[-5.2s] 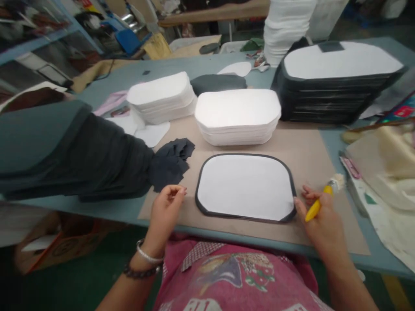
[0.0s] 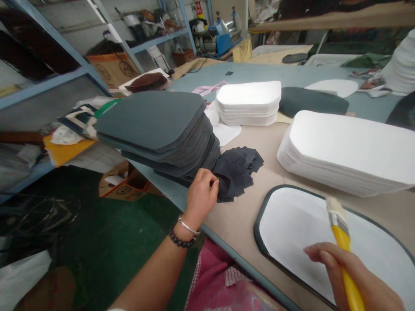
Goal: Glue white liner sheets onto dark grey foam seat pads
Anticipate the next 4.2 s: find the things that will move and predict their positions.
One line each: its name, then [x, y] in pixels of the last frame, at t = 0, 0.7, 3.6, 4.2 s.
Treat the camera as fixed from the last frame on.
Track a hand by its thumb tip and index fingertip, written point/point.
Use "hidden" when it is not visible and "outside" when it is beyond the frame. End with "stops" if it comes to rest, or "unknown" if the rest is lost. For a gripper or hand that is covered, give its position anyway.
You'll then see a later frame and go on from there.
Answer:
yellow-handled glue brush: [344, 249] [387, 255] outside outside
small dark fabric patch: [224, 177] [329, 236] hidden hidden
dark grey foam pad: [152, 117] [152, 117] [248, 190] [348, 268]
left hand: [215, 181]/[216, 185] [319, 223]/[308, 224] [219, 187]/[227, 193] [291, 216]/[282, 209]
right hand: [322, 261]/[315, 252] [343, 246]/[361, 250] [341, 175]/[367, 174] outside

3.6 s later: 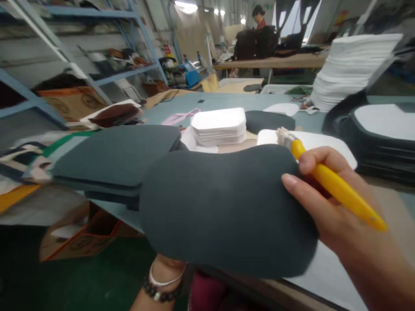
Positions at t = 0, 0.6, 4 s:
yellow-handled glue brush: [324, 175] outside [357, 139]
dark grey foam pad: [230, 207] [322, 259] [313, 229]
left hand: [203, 210]/[212, 214] [271, 223]/[264, 219] [319, 189]/[317, 170]
right hand: [284, 181]/[299, 177] [404, 275]/outside [339, 141]/[334, 144]

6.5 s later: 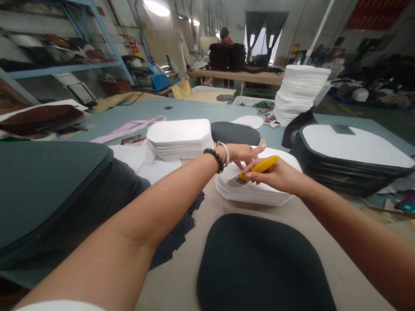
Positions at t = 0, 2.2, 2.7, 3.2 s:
yellow-handled glue brush: [255, 170] [291, 169] hidden hidden
white liner sheet: [259, 173] [233, 100] [325, 154] [281, 276]
left hand: [268, 148]/[261, 169] [212, 45]/[222, 23] unknown
right hand: [245, 179]/[246, 178] [277, 184]/[281, 178] unknown

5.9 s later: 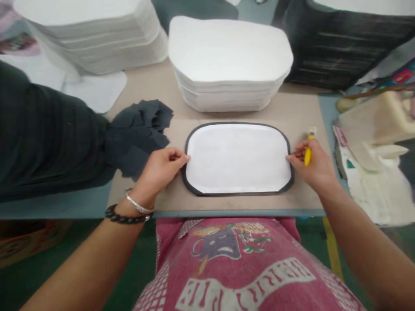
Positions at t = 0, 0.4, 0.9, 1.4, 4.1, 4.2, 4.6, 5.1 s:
yellow-handled glue brush: [309, 146] [311, 148] [307, 148] [306, 152] hidden hidden [271, 144] [268, 119]
small dark fabric patch: hidden hidden hidden hidden [101, 150] [117, 140] [225, 138] [240, 117]
left hand: [195, 157]/[188, 162] [193, 158]/[188, 161] [193, 156]/[187, 163] [189, 157]/[184, 166] [138, 155]/[132, 158] [156, 145]/[157, 150] [230, 149]/[226, 157] [232, 132]/[229, 138]
right hand: [292, 149]/[298, 143] [289, 152]/[295, 144] [291, 157]/[294, 153] [289, 159]/[293, 157] unknown

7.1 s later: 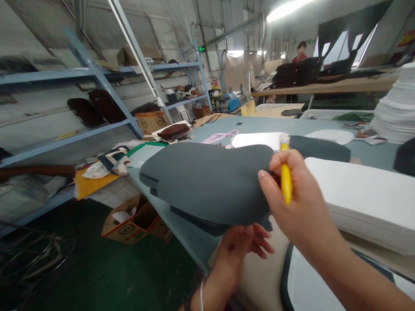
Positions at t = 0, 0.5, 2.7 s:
yellow-handled glue brush: [285, 168] outside hidden
dark grey foam pad: [211, 181] outside [332, 296]
left hand: [252, 228]/[267, 240] [272, 246]/[302, 272] unknown
right hand: [264, 175]/[270, 173] outside unknown

